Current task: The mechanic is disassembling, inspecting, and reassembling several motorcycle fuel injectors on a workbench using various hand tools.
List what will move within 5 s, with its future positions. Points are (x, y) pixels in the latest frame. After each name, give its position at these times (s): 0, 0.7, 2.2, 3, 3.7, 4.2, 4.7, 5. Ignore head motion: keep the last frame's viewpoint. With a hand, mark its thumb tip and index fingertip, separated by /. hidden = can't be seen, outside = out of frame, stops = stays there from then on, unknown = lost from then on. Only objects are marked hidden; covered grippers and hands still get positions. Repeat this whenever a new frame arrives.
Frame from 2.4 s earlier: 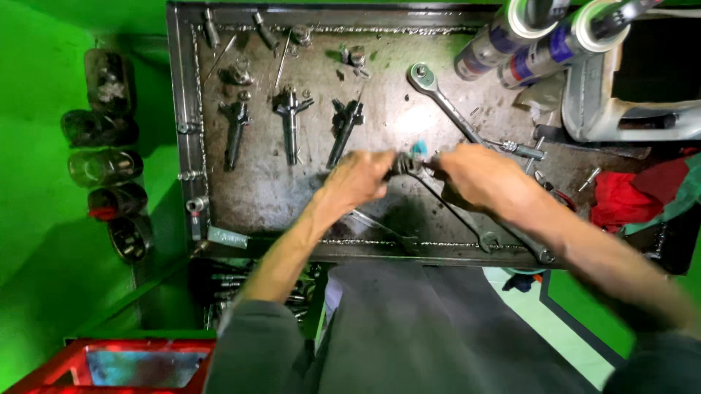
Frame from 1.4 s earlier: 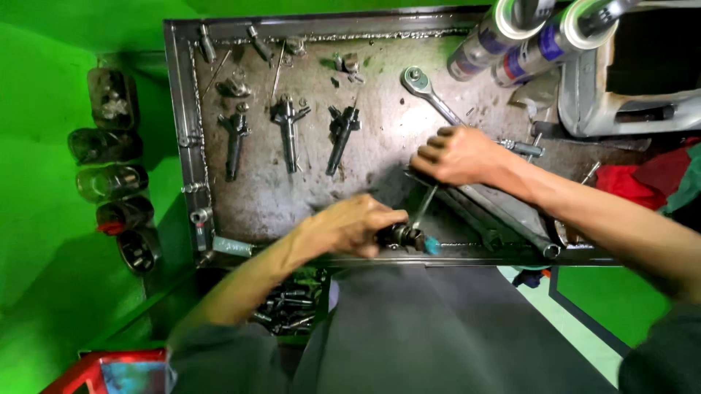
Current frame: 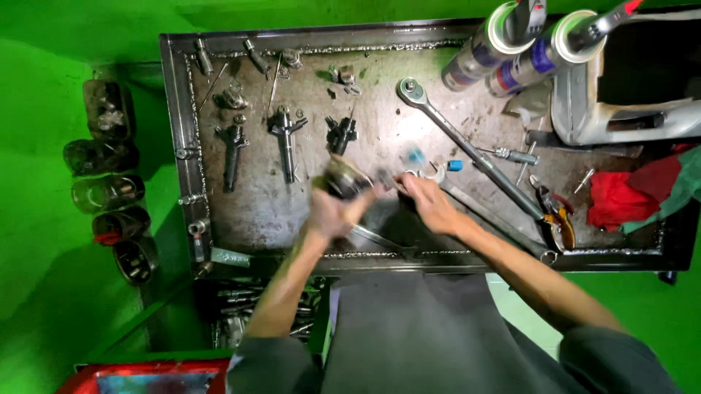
dark fuel injector with metal top: (344, 183) (347, 164) (353, 189) (332, 178) (343, 185) (365, 194) (330, 177) (363, 185)
teal-capped puller tool: (411, 158) (387, 122) (426, 164) (374, 153) (378, 139) (397, 181) (380, 161) (394, 167)
small silver combination wrench: (394, 183) (390, 180) (401, 182) (430, 184) (408, 186) (429, 185) (420, 156) (419, 150)
small metal inlet fitting: (383, 177) (369, 141) hidden (356, 170) (362, 158) (362, 166) (362, 174) (378, 177)
left hand: (390, 187)/(368, 179) (368, 164)/(355, 156) (395, 200)/(381, 185) (357, 186)/(341, 189) (360, 172)/(350, 188) (378, 203)/(367, 199) (358, 179)/(345, 199) (401, 188)/(374, 201)
right hand: (403, 175)/(391, 187) (395, 208)/(392, 185) (411, 189)/(403, 189) (447, 202)/(440, 192) (433, 210)/(423, 193) (440, 170)/(439, 170) (441, 168)/(456, 147) (410, 179)/(421, 185)

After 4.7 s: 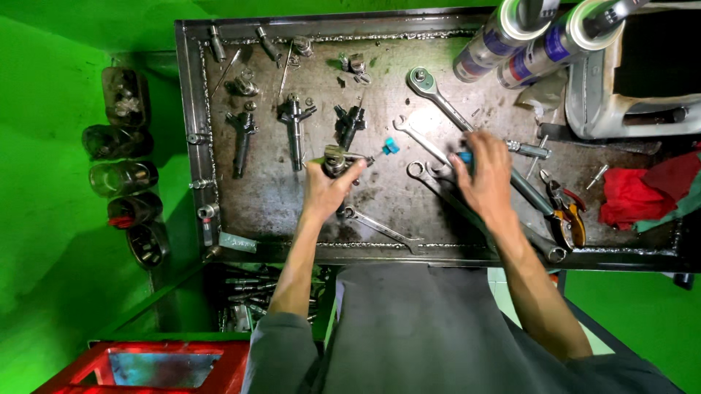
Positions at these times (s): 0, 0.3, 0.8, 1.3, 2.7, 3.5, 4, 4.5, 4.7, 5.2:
dark fuel injector with metal top: (337, 163) (370, 171) (388, 175) (380, 172) (377, 176) (378, 178) (381, 181) (368, 154) (388, 151) (383, 170)
teal-capped puller tool: (388, 148) (401, 154) (425, 166) (425, 161) (418, 170) (426, 169) (431, 170) (454, 160) (456, 166) (449, 186)
small metal inlet fitting: (369, 161) (384, 164) (412, 170) (412, 169) (403, 173) (403, 175) (408, 179) (439, 159) (441, 161) (437, 178)
left hand: (365, 165)/(351, 185) (407, 175)/(380, 187) (409, 179)/(394, 181) (403, 184)/(394, 173) (396, 186)/(389, 178) (401, 186)/(392, 181) (403, 188)/(394, 183) (385, 167)/(373, 155) (397, 166)/(387, 153) (437, 186)/(429, 170)
right hand: (449, 158)/(465, 137) (417, 167)/(428, 175) (430, 148)/(454, 182) (422, 172)/(424, 158) (424, 166)/(426, 175) (425, 171)/(421, 154) (422, 173)/(421, 171) (462, 155)/(448, 162) (464, 158)/(447, 168) (458, 178)/(435, 197)

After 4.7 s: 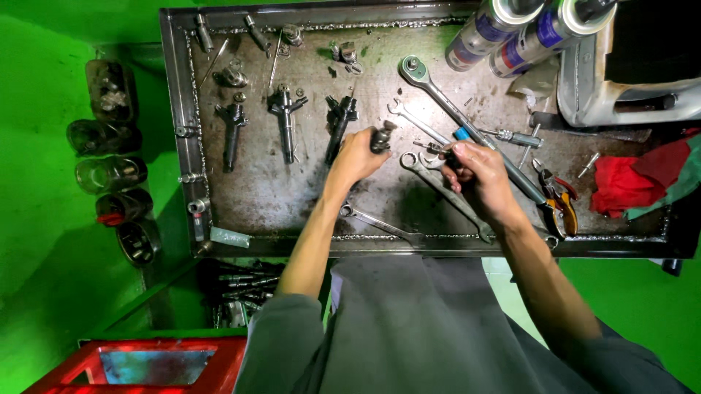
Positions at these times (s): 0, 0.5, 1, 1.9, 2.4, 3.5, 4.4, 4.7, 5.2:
dark fuel injector with metal top: (380, 140) (373, 158) stops
teal-capped puller tool: (449, 152) (442, 172) (448, 195) (450, 194) (461, 193) (444, 209) (409, 184) (368, 181) (445, 198)
small metal inlet fitting: (434, 148) (430, 164) (435, 180) (440, 175) (447, 176) (442, 183) hidden hidden hidden
left hand: (390, 156)/(380, 143) (430, 172)/(421, 156) (438, 175)/(430, 145) (450, 191)/(443, 165) (433, 175)/(425, 156) (455, 190)/(441, 181) (418, 178)/(419, 183) (390, 173)/(386, 183) (468, 188)/(455, 216)
right hand: (457, 144)/(440, 155) (451, 163)/(428, 183) (456, 178)/(435, 204) (458, 170)/(440, 199) (481, 168)/(445, 203) (463, 193)/(420, 238) (415, 191)/(406, 217) (492, 180)/(505, 181) (547, 215)/(567, 187)

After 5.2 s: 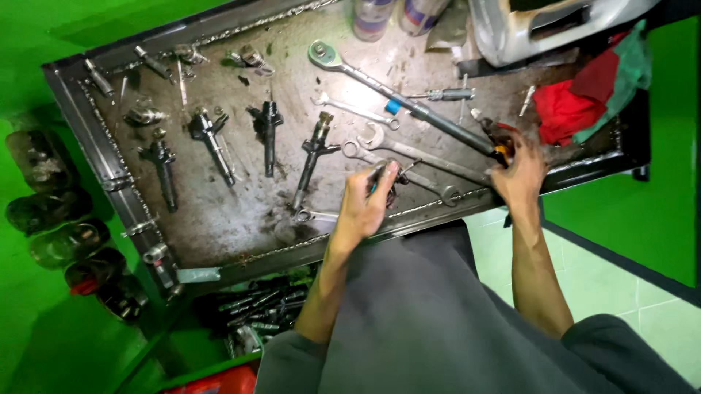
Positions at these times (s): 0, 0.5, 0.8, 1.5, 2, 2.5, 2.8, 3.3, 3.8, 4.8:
teal-capped puller tool: (376, 184) (438, 167) (453, 175) (429, 161) (419, 179) (416, 169) (405, 139) (404, 139) (402, 151) (408, 146)
orange and black pliers: (502, 146) (574, 179) (596, 186) (538, 156) (498, 157) (495, 146) (483, 131) (480, 133) (476, 137) (482, 134)
small metal inlet fitting: hidden hidden hidden hidden (462, 170) (453, 156) (442, 128) (439, 130) (432, 136) (442, 133)
left hand: (395, 167)/(392, 198) (506, 161)/(499, 172) (528, 172)/(524, 165) (483, 159)/(477, 146) (450, 152)/(457, 174) (433, 146)/(445, 177) (445, 148)/(425, 140) (430, 145)/(421, 148) (423, 136)/(428, 157) (455, 147)/(427, 134)
right hand: (498, 165)/(508, 133) (524, 188)/(530, 187) (558, 201)/(543, 189) (506, 181)/(507, 169) (498, 178)/(470, 140) (504, 167)/(468, 132) (501, 162)/(466, 136) (493, 161)/(458, 132) (489, 160)/(451, 131) (494, 159)/(459, 129)

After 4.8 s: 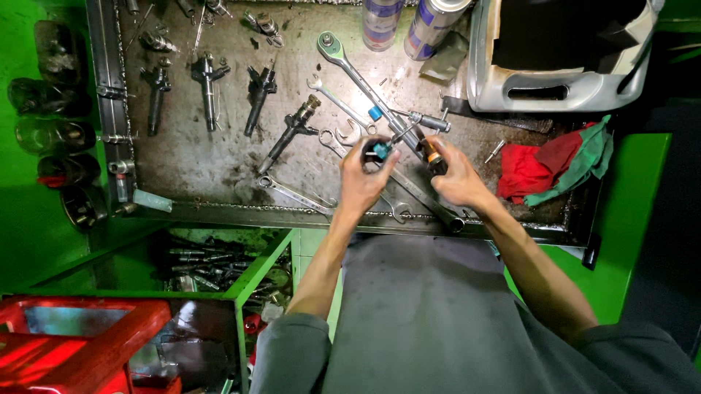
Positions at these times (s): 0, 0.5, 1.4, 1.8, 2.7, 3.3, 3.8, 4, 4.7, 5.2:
dark fuel injector with metal top: (289, 132) (289, 132) (289, 132) (289, 132) (289, 132) (283, 126) (268, 158) (280, 161) (217, 166) (168, 156)
teal-capped puller tool: (380, 151) (377, 152) (400, 56) stops
orange and black pliers: (430, 153) (429, 154) (432, 149) (433, 114) (463, 150) (467, 160) stops
long ratchet torque wrench: (384, 108) (384, 108) (384, 108) (384, 108) (384, 108) (381, 112) (392, 140) (402, 144) stops
small metal inlet fitting: (395, 139) (392, 139) (381, 147) (349, 167) hidden hidden hidden hidden hidden hidden
left hand: (402, 155)/(383, 136) (375, 127)/(387, 152) (390, 145)/(393, 153) (358, 165)/(359, 168) (286, 165)/(268, 152) (285, 146)/(279, 143) (280, 171)/(275, 180) (291, 178)/(283, 191) (224, 169)/(235, 175) (176, 159)/(183, 167)
right hand: (439, 182)/(418, 145) (437, 180)/(419, 140) (435, 179)/(419, 139) (430, 145)/(436, 111) (448, 165)/(472, 138) (403, 156)/(406, 139) (408, 164)/(413, 147) (343, 152)/(346, 129) (237, 164)/(241, 147) (224, 137)/(223, 126)

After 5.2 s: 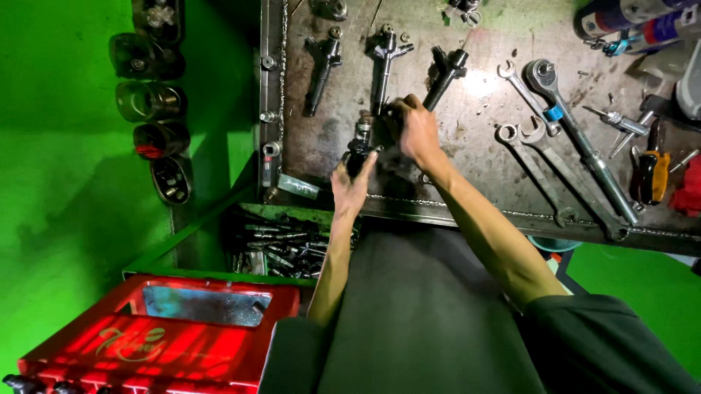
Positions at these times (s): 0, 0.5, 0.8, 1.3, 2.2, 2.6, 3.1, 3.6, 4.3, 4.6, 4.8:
dark fuel injector with metal top: (359, 147) (402, 137) (451, 134) (479, 161) (525, 172) (528, 176) (506, 184) (567, 201) (632, 206) (598, 199) (567, 195)
small metal punch: (685, 161) (685, 161) (685, 161) (685, 161) (685, 161) (685, 161) (685, 161) (698, 151) (673, 169) (643, 180) (620, 176)
small metal inlet fitting: hidden (425, 144) (481, 141) (517, 159) hidden hidden hidden hidden (640, 197) (606, 194) (579, 190)
left hand: (374, 151)/(356, 156) (419, 148)/(405, 156) (478, 147)/(453, 145) (505, 165)/(468, 167) (539, 181)/(534, 162) (541, 180)/(532, 158) (511, 189)/(499, 163) (548, 184)/(557, 184) (640, 215)/(630, 207) (607, 206)/(598, 200) (578, 200)/(572, 196)
right hand: (392, 124)/(393, 112) (434, 148)/(438, 141) (486, 149)/(490, 143) (533, 167)/(543, 152) (553, 148)/(568, 131) (552, 164)/(565, 151) (662, 181)/(666, 176) (692, 157)/(691, 156) (668, 186)/(693, 140) (633, 189)/(641, 168) (610, 184)/(621, 163)

